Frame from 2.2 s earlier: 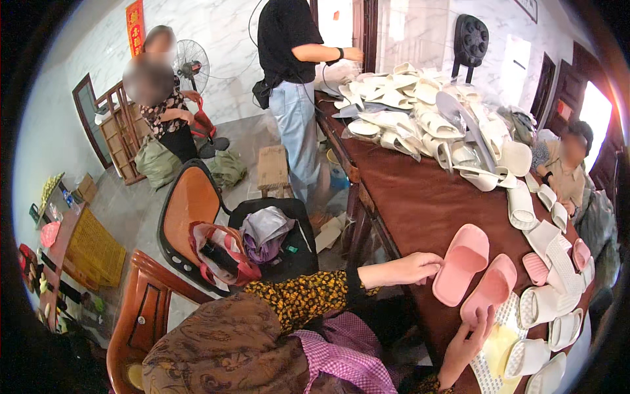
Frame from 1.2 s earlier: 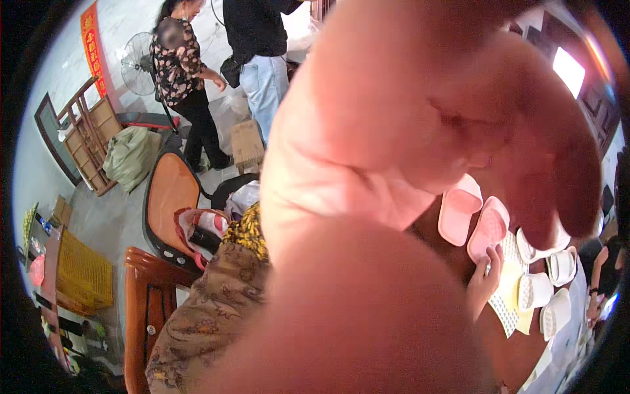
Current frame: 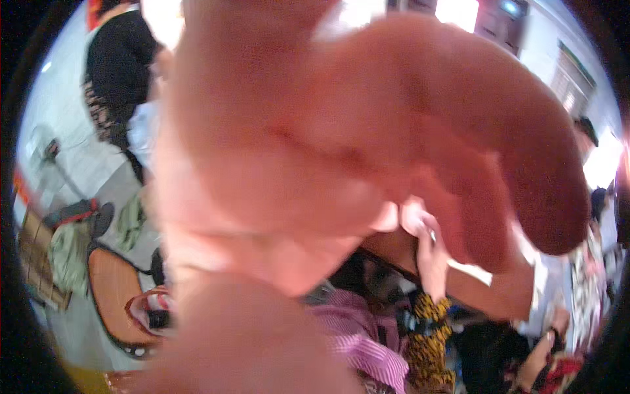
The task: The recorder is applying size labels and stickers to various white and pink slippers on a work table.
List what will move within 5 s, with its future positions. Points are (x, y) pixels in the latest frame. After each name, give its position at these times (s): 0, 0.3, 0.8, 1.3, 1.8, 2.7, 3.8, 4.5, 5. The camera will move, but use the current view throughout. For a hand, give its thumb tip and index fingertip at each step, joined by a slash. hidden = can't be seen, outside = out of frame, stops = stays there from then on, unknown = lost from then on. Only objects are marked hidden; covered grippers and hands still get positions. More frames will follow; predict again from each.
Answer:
yellow sheet of size 45 stickers: (472, 249) (472, 249) (471, 261) (465, 256) (460, 249) (461, 250) (452, 234) stops
left hand: (206, 248)/(267, 110) (391, 214)/(403, 162) (412, 246)/(422, 228) (437, 278)/(445, 256) (437, 269)/(442, 250) (441, 250)/(450, 238) (451, 269)/(464, 262) stops
right hand: (425, 231)/(425, 217) (427, 228)/(428, 217) (487, 266)/(487, 255) (492, 275)/(491, 266) (483, 269)/(481, 262) (479, 287)/(477, 277) (479, 259)/(475, 251) stops

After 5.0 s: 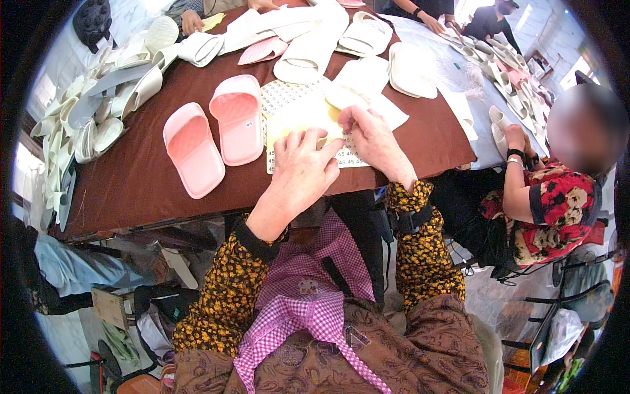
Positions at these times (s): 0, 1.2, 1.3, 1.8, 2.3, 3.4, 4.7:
left hand: (331, 162)/(339, 145) (333, 164)/(339, 147) (333, 163)/(341, 145) (348, 165)/(348, 151) (317, 164)/(330, 148) (313, 150)/(323, 134) (329, 159)/(336, 141)
right hand: (359, 125)/(347, 122) (359, 129)/(350, 124) (357, 128)/(350, 121) (367, 131)/(363, 126) (338, 130)/(333, 113) (578, 227)/(592, 216) (400, 131)/(391, 118)

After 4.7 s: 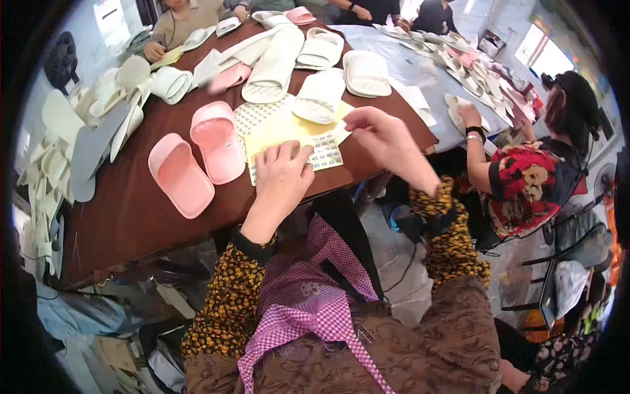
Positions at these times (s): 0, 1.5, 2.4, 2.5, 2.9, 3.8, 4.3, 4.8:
small size 45 sticker: hidden (320, 130) (255, 124) (231, 137) (192, 173) (189, 182) (190, 180) hidden
left hand: (303, 167)/(306, 150) (306, 168)/(307, 150) (247, 183)/(240, 171) (205, 194)/(197, 184) (191, 205)/(177, 193) (194, 208)/(186, 187) stops
right hand: (360, 129)/(350, 120) (331, 131)/(320, 121) (269, 122)/(255, 109) (244, 133)/(228, 123) (193, 161)/(183, 163) (189, 169)/(182, 166) (192, 168)/(188, 166) (202, 173)/(193, 170)

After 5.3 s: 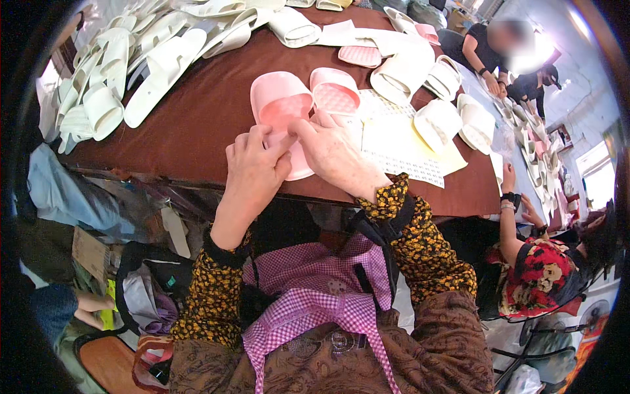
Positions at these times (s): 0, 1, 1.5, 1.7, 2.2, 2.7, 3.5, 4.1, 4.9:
pink slide slipper: (283, 122) (284, 123) (286, 123) (286, 121) (286, 127) (281, 123) (256, 121) (259, 128) (342, 146)
pink slide slipper: (337, 98) (337, 98) (337, 98) (337, 98) (337, 98) (330, 112) (341, 101) (399, 145) (398, 194)
left hand: (281, 158)/(291, 136) (282, 153)/(287, 135) (281, 155)/(283, 133) (281, 154)/(281, 131) (271, 149)/(271, 133) (275, 107)/(276, 79) (228, 122)/(224, 87) (232, 147)/(204, 107) (327, 190)/(294, 135)
right hand: (304, 145)/(299, 134) (313, 126)/(305, 117) (315, 135)/(302, 125) (313, 133)/(301, 124) (341, 119)/(327, 106) (355, 84)/(354, 73) (342, 94)/(349, 76) (441, 155)/(442, 155) (415, 208)/(408, 210)

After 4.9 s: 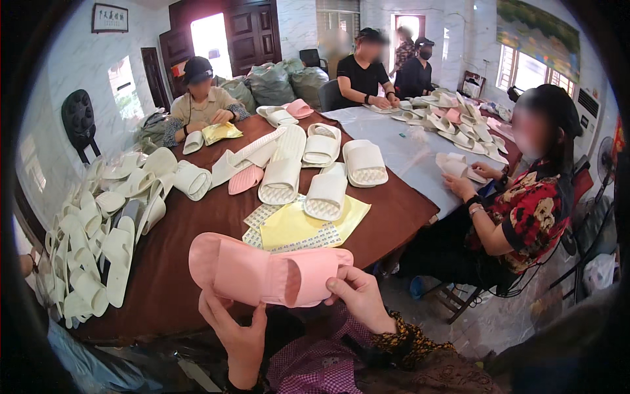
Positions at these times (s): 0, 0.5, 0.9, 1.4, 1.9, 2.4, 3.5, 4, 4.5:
pink slide slipper: (246, 270) (260, 261) (274, 257) (325, 209) (388, 164) (414, 151) (410, 180) stops
pink slide slipper: (313, 276) (320, 275) (334, 270) (374, 238) (414, 189) (433, 169) (423, 192) (426, 193) (429, 193)
left hand: (255, 304)/(206, 282) (268, 308)/(232, 282) (276, 308)/(251, 280) (231, 288)/(217, 265) (217, 278)/(208, 263) (219, 280)/(212, 268) (216, 281)/(210, 270) (223, 279)/(217, 268) (220, 253)/(213, 228)
right hand: (329, 280)/(327, 283) (327, 286)/(324, 286) (340, 279)/(335, 282) (386, 240)/(378, 245) (425, 193)/(420, 194) (433, 172)/(435, 162) (419, 193)/(418, 192) (403, 170)/(398, 165) (320, 155)/(310, 153)

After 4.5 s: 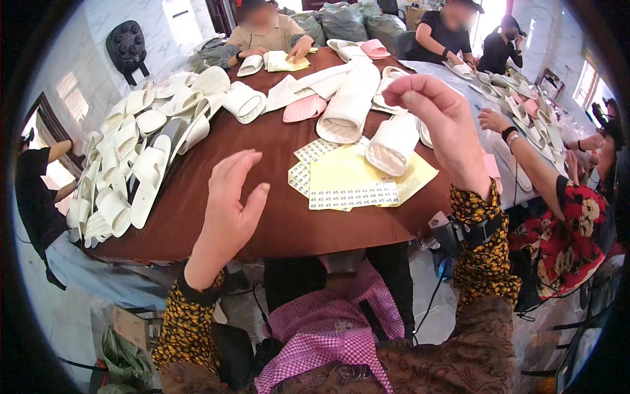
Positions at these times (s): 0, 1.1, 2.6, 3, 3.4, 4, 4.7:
pink slipper with ribbed sole: (305, 107) (302, 104) (354, 76) (366, 83) (361, 83) (372, 77) (369, 81)
left hand: (258, 185)/(255, 155) (289, 107)/(288, 102) (274, 84)/(284, 101) (283, 95)/(286, 114) (230, 48)/(234, 70) (306, 66)/(297, 80) (307, 83)/(305, 85)
right hand: (403, 96)/(390, 91) (377, 99)/(368, 95) (385, 92)/(372, 91) (397, 93)/(388, 91) (391, 91)/(383, 92) (398, 93)/(387, 90) (398, 96)/(387, 92)

